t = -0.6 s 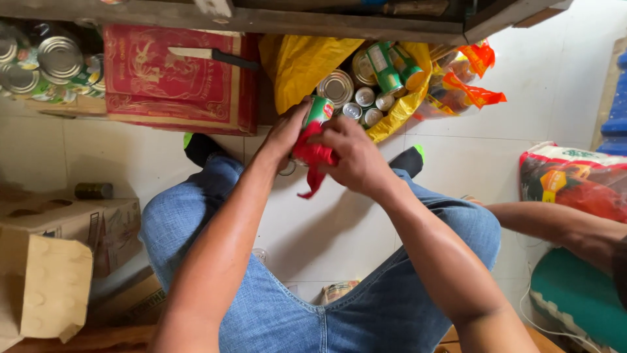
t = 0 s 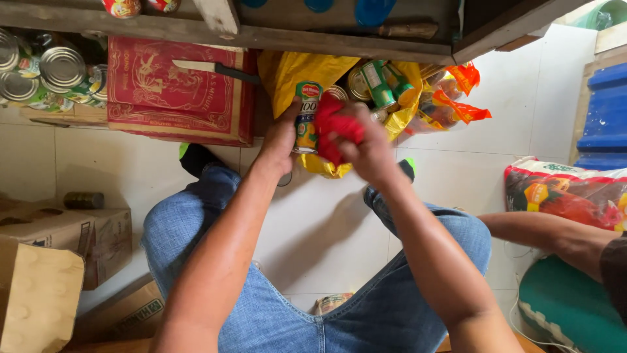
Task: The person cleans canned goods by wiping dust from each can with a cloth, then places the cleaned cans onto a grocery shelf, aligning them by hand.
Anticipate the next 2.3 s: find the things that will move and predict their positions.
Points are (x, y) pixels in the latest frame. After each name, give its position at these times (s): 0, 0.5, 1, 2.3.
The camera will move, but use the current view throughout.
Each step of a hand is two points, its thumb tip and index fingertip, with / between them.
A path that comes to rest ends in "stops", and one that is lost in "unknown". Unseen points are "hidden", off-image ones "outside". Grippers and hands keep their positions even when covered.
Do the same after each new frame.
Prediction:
red cloth: (336, 128) (331, 137) (319, 150) (316, 157)
right hand: (335, 141)/(333, 122) (324, 149)/(340, 106) (319, 161)/(317, 125) (312, 166)/(314, 130)

